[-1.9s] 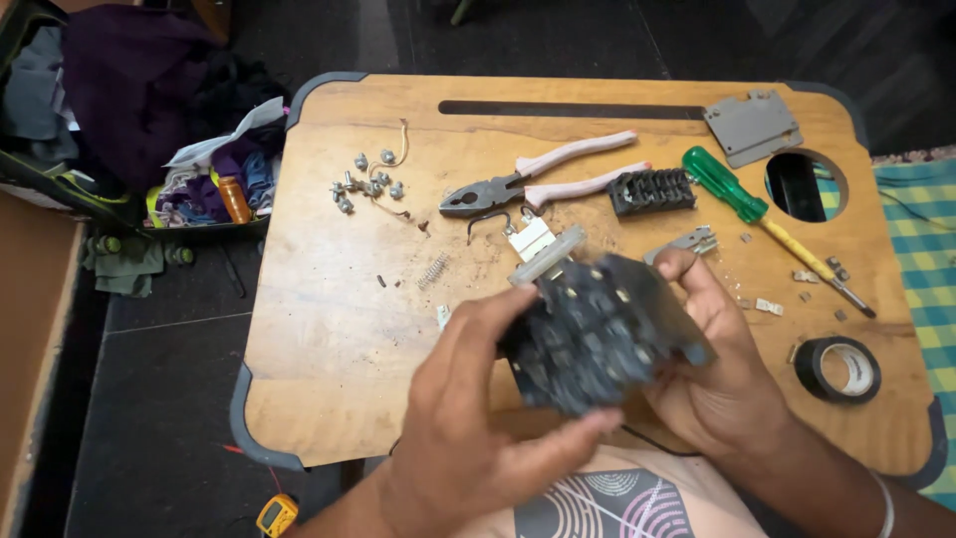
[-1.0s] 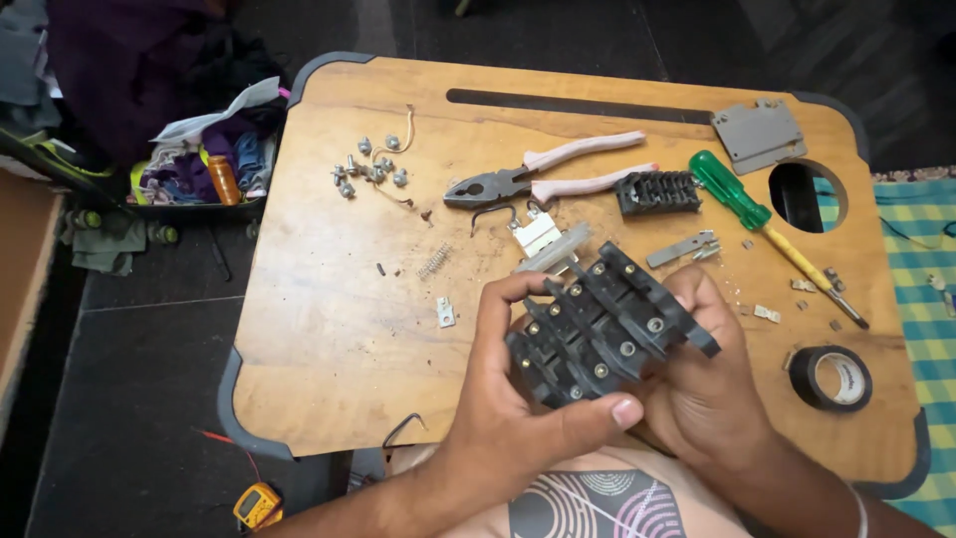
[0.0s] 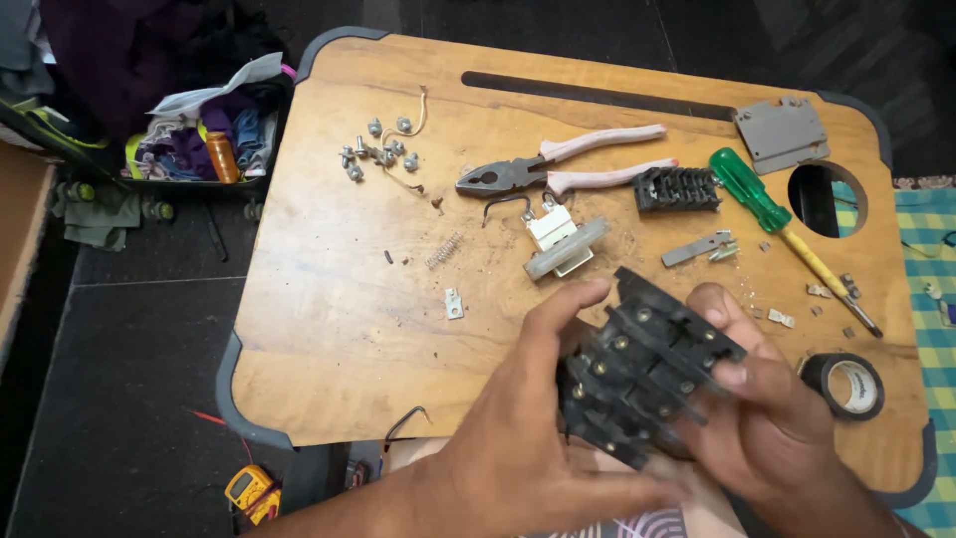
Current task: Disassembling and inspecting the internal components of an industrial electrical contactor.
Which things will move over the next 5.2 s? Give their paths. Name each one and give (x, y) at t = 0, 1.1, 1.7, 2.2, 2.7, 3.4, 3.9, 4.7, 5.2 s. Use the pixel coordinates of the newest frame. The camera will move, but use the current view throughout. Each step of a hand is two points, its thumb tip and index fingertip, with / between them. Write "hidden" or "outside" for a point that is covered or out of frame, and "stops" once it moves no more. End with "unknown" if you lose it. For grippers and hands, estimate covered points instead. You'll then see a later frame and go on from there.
black plastic contactor housing: (642, 369) (593, 297) (584, 300) (597, 302) (588, 291) stops
slotted metal contact strip: hidden hidden hidden (733, 290) (657, 303) (650, 295) (633, 282) stops
left hand: (663, 487)/(598, 290) (588, 359)/(608, 298) (572, 354)/(591, 286) (601, 387)/(602, 288) (608, 372)/(604, 288) (607, 375)/(605, 293) (605, 369)/(602, 297) (619, 369)/(597, 309) (618, 369)/(583, 310)
right hand: (735, 375)/(712, 327) (714, 235)/(710, 223) (661, 300)/(660, 282) (728, 307)/(746, 250) (680, 305)/(683, 272) (678, 304)/(696, 275) (663, 293)/(684, 269) (643, 293)/(655, 270) (642, 298)/(649, 271)

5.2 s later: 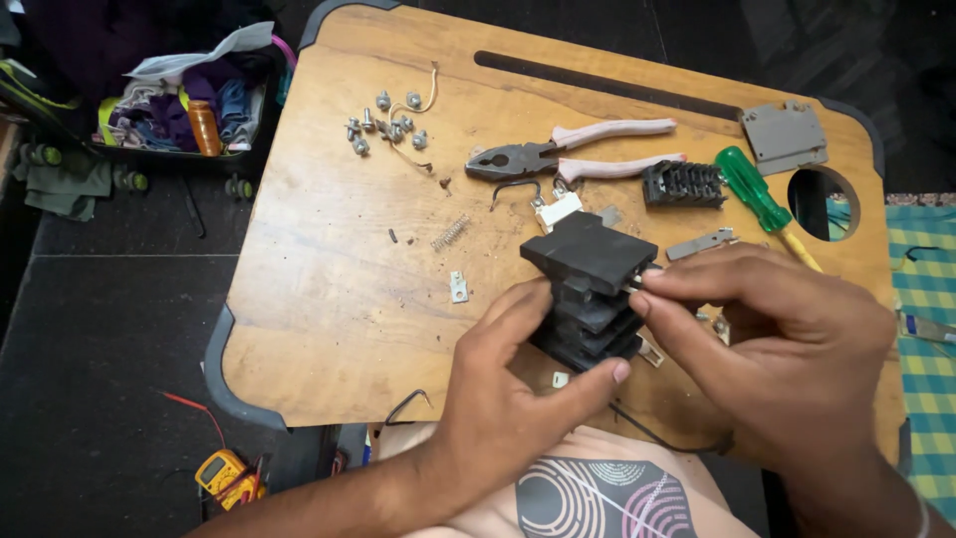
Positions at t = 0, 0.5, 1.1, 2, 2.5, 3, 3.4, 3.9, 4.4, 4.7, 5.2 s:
black plastic contactor housing: (589, 291) (591, 290) (556, 262) (552, 259) (558, 256) (562, 252) (546, 244) (545, 237) (523, 216) (537, 229) (540, 238)
slotted metal contact strip: (632, 287) (624, 275) (565, 230) (567, 228) (576, 234) (591, 247) (569, 228) (568, 220) (520, 180) (547, 201) (564, 219)
slotted metal contact strip: (655, 356) (655, 356) (646, 348) (615, 307) (599, 304) (602, 311) (594, 300) (588, 294) (556, 263) (571, 283) (577, 297)
slotted metal contact strip: hidden hidden hidden hidden hidden hidden (616, 277) (616, 277) (616, 277) (609, 289) (615, 249)
left hand: (619, 372)/(584, 310) (611, 365)/(596, 305) (561, 318)/(564, 256) (566, 320)/(560, 256) (574, 325)/(571, 257) (588, 336)/(569, 264) (574, 317)/(558, 245) (568, 312)/(557, 244) (527, 271)/(526, 220) (537, 289)/(537, 227) (557, 308)/(550, 234)
right hand: (646, 301)/(655, 274) (676, 304)/(673, 262) (647, 358)/(655, 342) (657, 309)/(654, 286) (623, 317)/(628, 299) (606, 333)/(623, 316) (600, 320)/(611, 307) (593, 304)/(607, 286) (640, 294)/(634, 271) (606, 299)/(614, 278) (633, 260)/(619, 231)

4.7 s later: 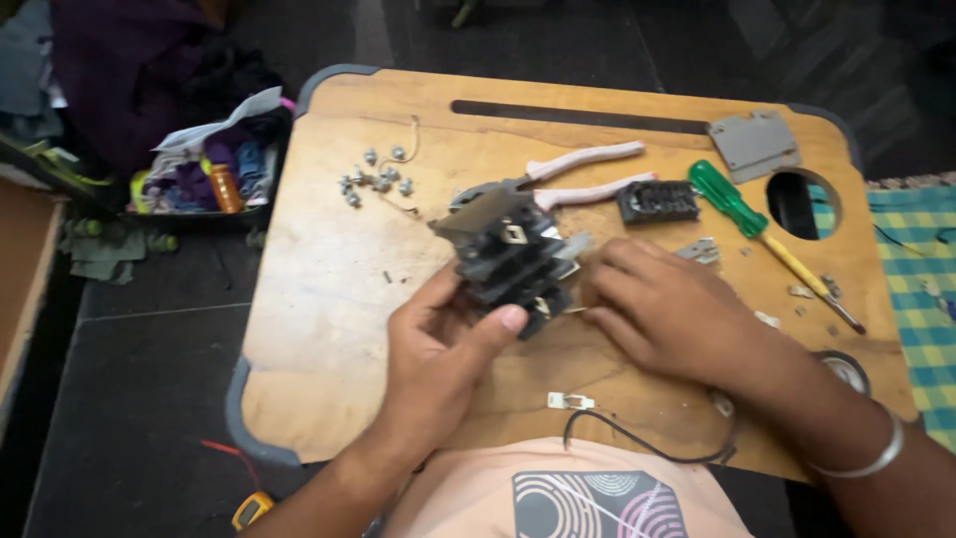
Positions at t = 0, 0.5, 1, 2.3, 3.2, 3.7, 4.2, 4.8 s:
black plastic contactor housing: (508, 259) (510, 267) (513, 261) (500, 257) (480, 250) (486, 258) (481, 259) (474, 257)
slotted metal contact strip: (514, 233) (530, 249) (545, 258) (526, 234) (479, 216) (493, 227) stops
slotted metal contact strip: (542, 306) (548, 319) (554, 318) (544, 302) (519, 285) (528, 299) stops
slotted metal contact strip: (577, 309) (550, 277) (540, 283) (514, 274) (482, 251) (492, 262) (489, 267) (482, 264)
slotted metal contact strip: (569, 400) (569, 400) (569, 400) (569, 400) (561, 404) (545, 276) (525, 275) (520, 275)
left hand: (512, 314)/(509, 257) (530, 331)/(520, 263) (538, 331)/(515, 278) (527, 316)/(511, 267) (491, 294)/(488, 256) (502, 308)/(496, 253) stops
right hand: (588, 318)/(595, 297) (593, 281)/(578, 255) (574, 286)/(566, 264) (552, 267)/(604, 209) (568, 419)/(565, 393) (578, 281)/(563, 254) (536, 286)/(547, 273) (533, 289)/(534, 256)

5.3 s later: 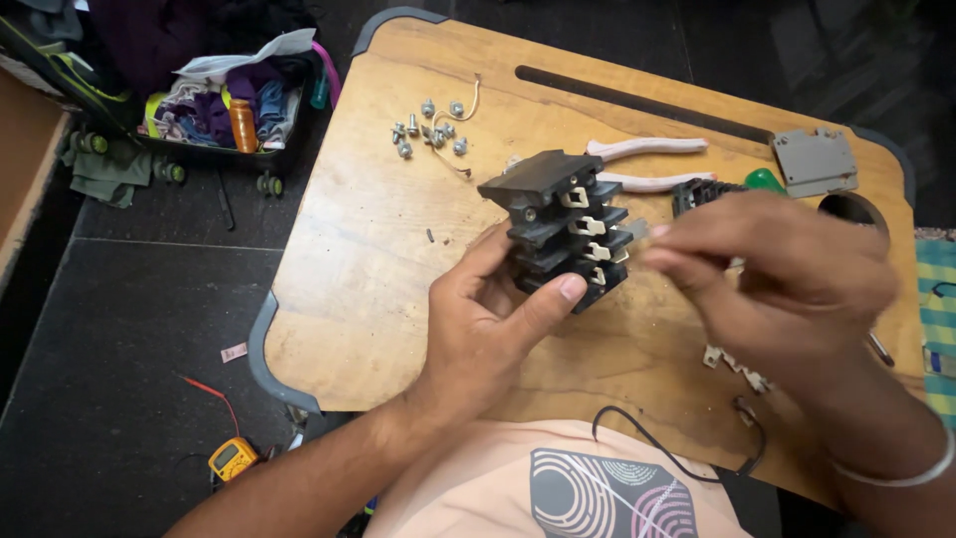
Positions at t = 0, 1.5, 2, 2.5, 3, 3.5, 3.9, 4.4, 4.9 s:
black plastic contactor housing: (556, 227) (699, 336) (684, 353) (657, 354) (615, 357) (574, 379) (563, 369) stops
slotted metal contact strip: (577, 196) (689, 270) (629, 302) (593, 303) hidden hidden hidden hidden hidden
slotted metal contact strip: (597, 276) (659, 382) (623, 389) hidden hidden hidden hidden hidden hidden
slotted metal contact strip: (590, 226) (673, 309) (619, 334) (590, 329) hidden hidden hidden hidden hidden
slotted metal contact strip: (596, 251) (704, 342) (658, 359) (631, 347) hidden hidden hidden hidden hidden
gray metal armature core: hidden hidden hidden hidden (632, 360) (618, 379) (583, 371) (603, 373) (594, 374)
left hand: (574, 287)/(565, 224) (614, 279)/(704, 293) (617, 233)/(680, 293) (611, 231)/(687, 296) (567, 252)/(654, 301) (533, 271)/(607, 309) (509, 275)/(574, 320) (509, 286)/(568, 314) (518, 285)/(577, 322)
right hand: (648, 246)/(665, 234) (652, 411)/(768, 245) (660, 424)/(764, 268) (689, 378)/(710, 289) (696, 422)/(695, 238) (633, 381)/(625, 341) (604, 417)/(612, 371) (611, 405)/(606, 360) (602, 416)/(610, 362)

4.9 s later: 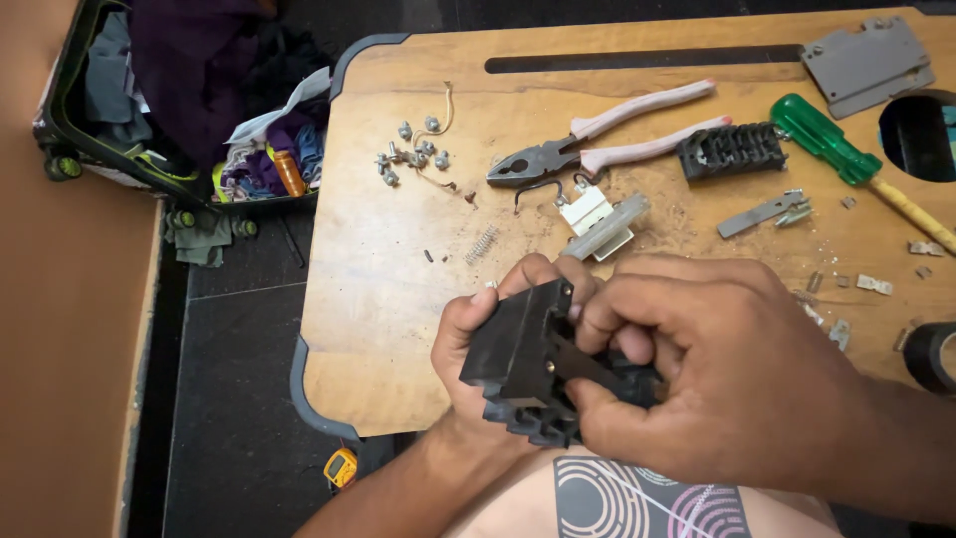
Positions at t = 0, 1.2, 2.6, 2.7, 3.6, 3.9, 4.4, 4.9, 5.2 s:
black plastic contactor housing: (538, 363) (548, 380) (553, 369) (551, 369) (541, 324) (534, 319) (540, 302) (539, 315) (542, 335)
gray metal armature core: (583, 363) (622, 329) (605, 315) (598, 316) (598, 285) (602, 278) (615, 262) (613, 278) (654, 265)
left hand: (475, 290)/(547, 314) (478, 275)/(543, 326) (447, 264)/(559, 304) (441, 259)/(568, 299) (461, 259)/(560, 272) (467, 280)/(530, 265) (493, 283)/(553, 258) (493, 286)/(568, 261) (489, 303)/(572, 275)
right hand: (595, 408)/(600, 347) (649, 357)/(648, 309) (622, 347)/(630, 327) (616, 351)/(625, 328) (600, 279)/(613, 275) (599, 277)/(617, 273) (614, 271)/(633, 270) (625, 275)/(625, 272) (675, 253)/(652, 213)

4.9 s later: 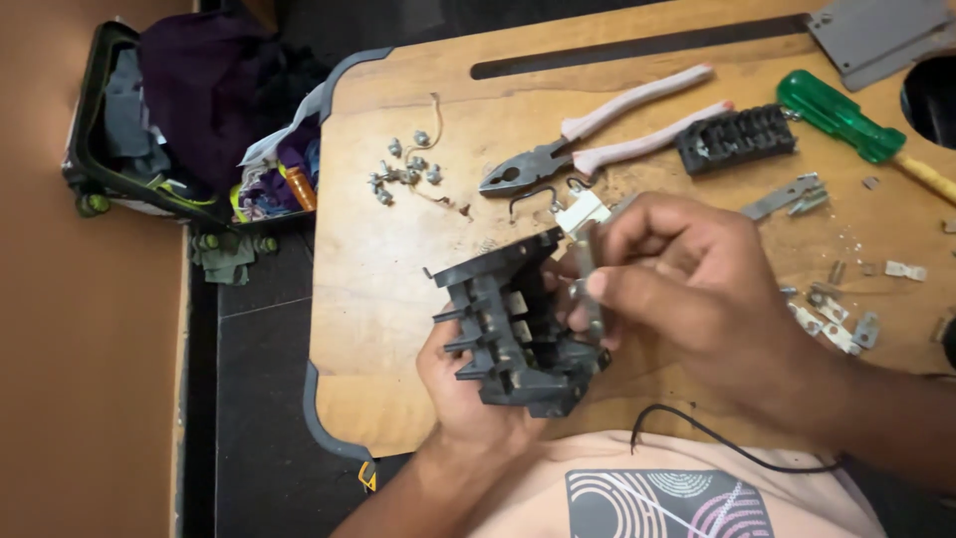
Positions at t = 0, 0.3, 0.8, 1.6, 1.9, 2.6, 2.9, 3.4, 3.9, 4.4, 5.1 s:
black plastic contactor housing: (517, 326) (514, 351) (514, 351) (516, 360) (521, 363) (546, 345) (567, 323) (593, 264) (588, 244) (588, 239) (607, 232)
gray metal armature core: (590, 284) (635, 266) (662, 359) (643, 365) (653, 362) (712, 365) (746, 355) (770, 317) (762, 306) (757, 306) (800, 289)
left hand: (467, 299)/(545, 266) (457, 320)/(543, 284) (469, 282)/(551, 295) (461, 286)/(552, 312) (460, 290)/(548, 276) (351, 249)/(539, 179) (372, 276)/(566, 220) (454, 327)/(521, 248) (487, 272)/(544, 242) (485, 264)/(538, 240) (465, 187)/(550, 122)
right hand: (602, 280)/(602, 276) (657, 252)/(629, 208) (580, 469)/(566, 224) (584, 444)/(537, 258) (590, 434)/(552, 249) (598, 430)/(647, 245) (617, 410)/(689, 225) (629, 349)/(763, 177) (624, 321)/(741, 164) (626, 319)/(743, 169) (644, 302)/(768, 131)

